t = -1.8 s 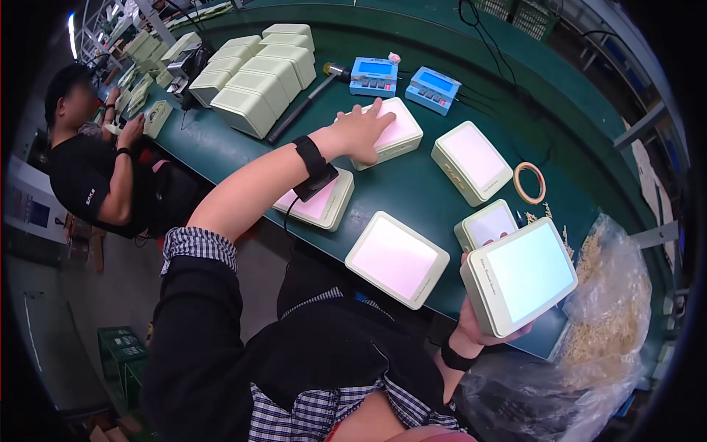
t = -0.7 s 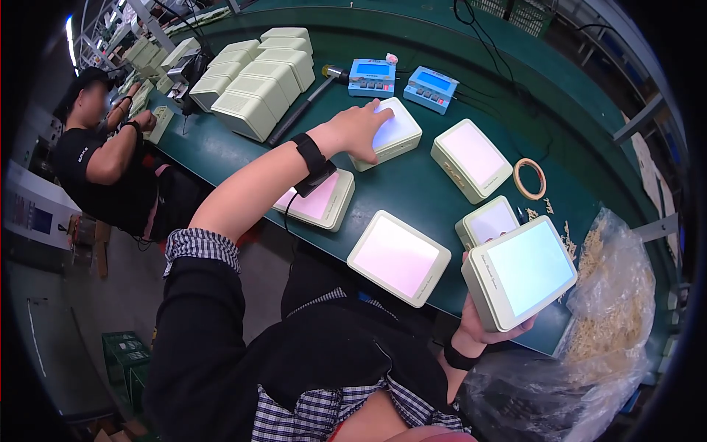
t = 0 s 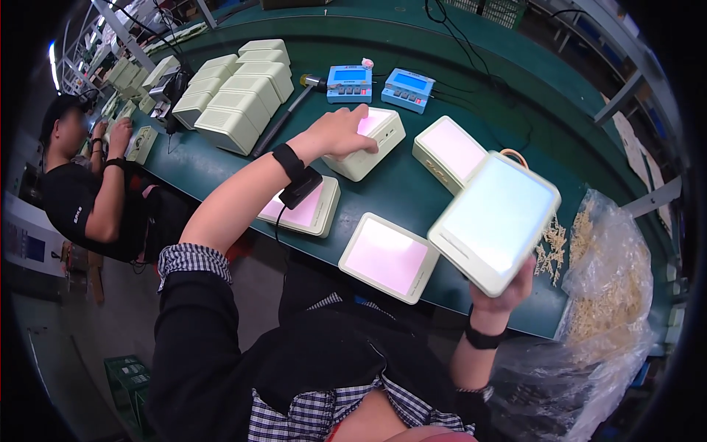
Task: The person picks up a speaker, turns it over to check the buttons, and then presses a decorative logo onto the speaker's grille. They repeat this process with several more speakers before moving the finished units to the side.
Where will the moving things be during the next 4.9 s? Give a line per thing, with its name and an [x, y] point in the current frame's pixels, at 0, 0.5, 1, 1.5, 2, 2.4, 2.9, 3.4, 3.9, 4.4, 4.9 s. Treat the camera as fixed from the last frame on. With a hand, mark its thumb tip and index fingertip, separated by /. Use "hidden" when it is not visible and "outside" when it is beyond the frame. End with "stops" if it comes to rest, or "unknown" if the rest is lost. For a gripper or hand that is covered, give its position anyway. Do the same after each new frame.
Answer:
pale green speaker with screen: [494, 223] [394, 140] [373, 147] [375, 125] [379, 122] [372, 118] [339, 126] [346, 128] [356, 145] [574, 130] [577, 122]
pale green speaker with screen: [365, 144] [352, 140] [346, 141] [347, 140] [350, 139] [348, 136] [317, 149] [328, 151] [334, 173] [546, 126] [556, 117]
pale green speaker with screen: [225, 128] [225, 128] [225, 128] [225, 128] [225, 128] [225, 128] [225, 128] [218, 145] [218, 151] [309, 129] [336, 147]
pale green speaker with screen: [242, 107] [242, 107] [242, 107] [242, 107] [242, 107] [242, 107] [242, 107] [235, 126] [234, 129] [305, 92] [336, 118]
left hand: [371, 150]/[361, 118] [366, 132]/[355, 129] [365, 131]/[355, 130] [368, 128]/[354, 132] [367, 130]/[352, 130] [373, 131]/[357, 131] [260, 113]/[233, 93] [244, 112]/[211, 102] [228, 148]/[204, 119] [296, 134]/[311, 67] [311, 159]/[343, 97]
right hand: [531, 264]/[518, 224] [387, 142]/[409, 125] [370, 138]/[391, 127] [352, 177]/[386, 120] [341, 169]/[389, 117] [352, 167]/[394, 115] [368, 176]/[365, 120] [356, 166]/[371, 107] [376, 180]/[381, 113] [551, 136]/[575, 103] [552, 127]/[568, 104]

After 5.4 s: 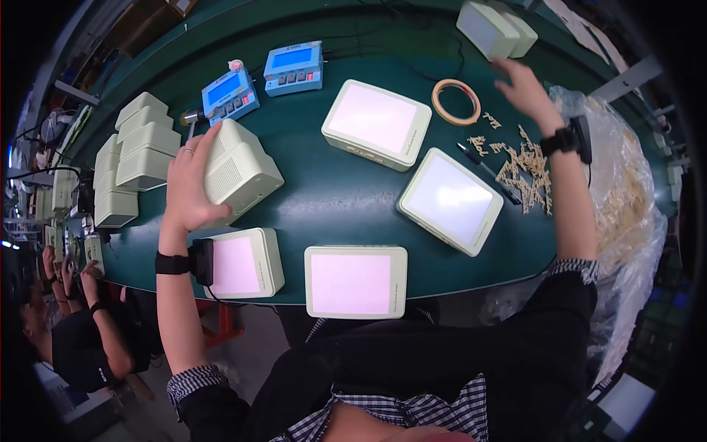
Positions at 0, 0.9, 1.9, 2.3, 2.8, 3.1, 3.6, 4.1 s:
pale green speaker with screen: [245, 185] [253, 200] [281, 215] stops
pale green speaker with screen: [230, 149] [240, 157] [272, 166] [272, 166] [263, 167] [267, 175] [265, 172] [270, 167]
gold script logo: hidden [527, 129] [243, 168] [245, 177] [245, 178] [251, 176] [260, 174] [269, 172]
left hand: [223, 209]/[220, 125] [235, 216]/[240, 132] [239, 157]/[242, 145] [224, 158]/[228, 151] [257, 162]/[259, 152] [254, 170]/[261, 158] [241, 172]/[247, 157] [250, 176]/[253, 161]
right hand: [499, 82]/[492, 56] [522, 131]/[521, 118] [275, 155]/[267, 151] [275, 164]/[267, 159] [273, 170]/[262, 166] [272, 176]/[261, 172] [254, 185]/[253, 184] [271, 158]/[278, 132]

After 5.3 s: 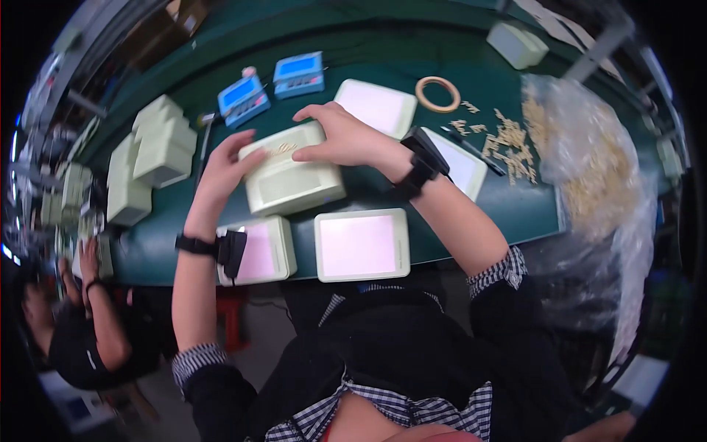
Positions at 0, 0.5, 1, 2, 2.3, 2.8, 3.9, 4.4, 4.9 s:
pale green speaker with screen: [295, 187] [295, 187] [295, 187] [291, 196] [302, 187] [311, 180] [318, 175] [316, 157] [316, 150]
pale green speaker with screen: [282, 149] [282, 158] [282, 158] [272, 162] [282, 154] [292, 149] [305, 141] [300, 124] [220, 173]
gold script logo: hidden [490, 148] [439, 134] [289, 188] [299, 177] [314, 172] hidden hidden [323, 163]
left hand: [259, 153]/[253, 135] [236, 224]/[224, 195] [239, 213]/[226, 190] [274, 193]/[244, 164] [299, 181]/[252, 148] [308, 180]/[248, 151] [308, 189]/[267, 115] [308, 139]/[293, 125] [228, 184]/[210, 167]
right hand: [306, 141]/[305, 119] [489, 152]/[492, 144] [427, 139]/[418, 127] unknown

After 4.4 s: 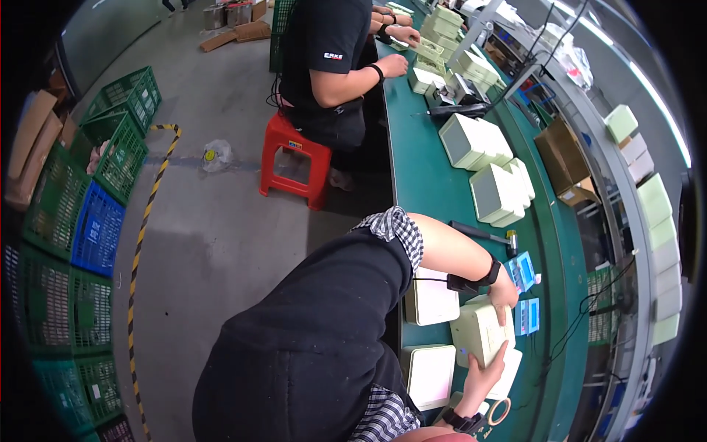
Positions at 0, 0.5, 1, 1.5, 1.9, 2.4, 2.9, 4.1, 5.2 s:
pale green speaker with screen: [432, 294] [432, 294] [432, 294] [432, 294] [432, 294] [432, 294] [432, 294] [432, 294] [444, 254]
pale green speaker with screen: [504, 324] [484, 257] [473, 260] [476, 260] [475, 258] [475, 258] [473, 258] [492, 269] [492, 269]
left hand: [494, 330]/[499, 313] [471, 258]/[486, 245] [455, 260]/[494, 255] [456, 263]/[493, 256] [455, 261]/[492, 254] [455, 261]/[492, 253] [453, 260]/[491, 253] [450, 291]/[486, 286] [418, 266]/[452, 238]
right hand: [469, 360]/[506, 343] [465, 364]/[490, 351] [457, 345]/[495, 325] stops

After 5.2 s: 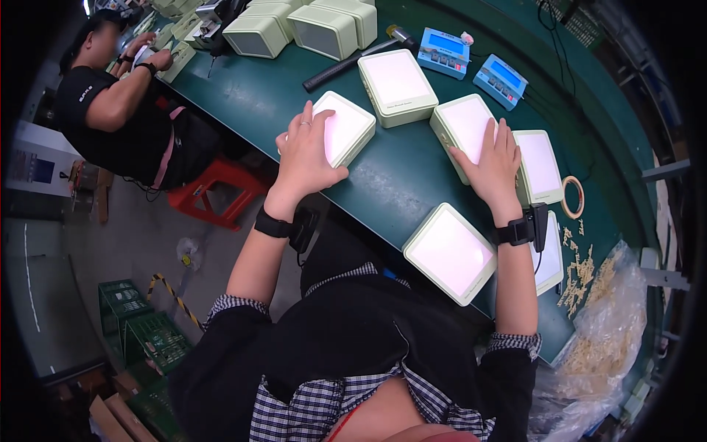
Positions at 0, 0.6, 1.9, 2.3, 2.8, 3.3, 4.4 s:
pale green speaker with screen: [335, 135] [335, 134] [334, 136] [336, 135] [481, 197] [569, 299] [563, 335]
pale green speaker with screen: [321, 32] [321, 32] [321, 32] [321, 32] [321, 32] [321, 32] [286, 58]
pale green speaker with screen: [350, 18] [350, 18] [350, 18] [350, 18] [350, 18] [350, 18] [306, 37]
left hand: [335, 167]/[328, 111] [336, 168]/[325, 110] [330, 174]/[326, 109] [332, 172]/[325, 107] [446, 253]/[468, 142] [393, 11]/outside [303, 50]/[282, 22]
right hand: [455, 151]/[493, 119] [432, 283]/[455, 213] [441, 255]/[461, 196] [441, 252]/[464, 195] [475, 236]/[466, 181] [566, 348]/[580, 300] [563, 364]/[570, 335]

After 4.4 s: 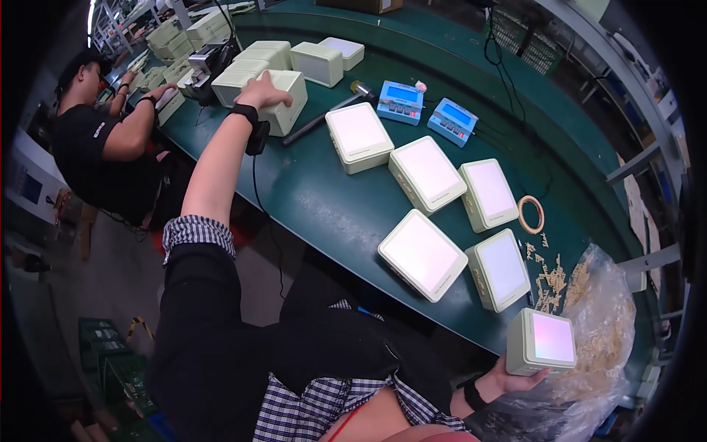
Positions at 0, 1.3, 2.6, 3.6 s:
pale green speaker with screen: [542, 341] [544, 313] [580, 199] [581, 190]
pale green speaker with screen: [268, 112] [354, 219] stops
pale green speaker with screen: [286, 92] [363, 184] stops
pale green speaker with screen: [344, 52] [348, 54] [275, 118] [325, 165]
left hand: [282, 105]/[266, 77] [377, 68]/[365, 51] [266, 135]/[258, 88] [305, 199]/[311, 174]
right hand: [549, 369]/[552, 342] [550, 340]/[549, 319] [593, 194]/[589, 195] [541, 273]/[544, 270]

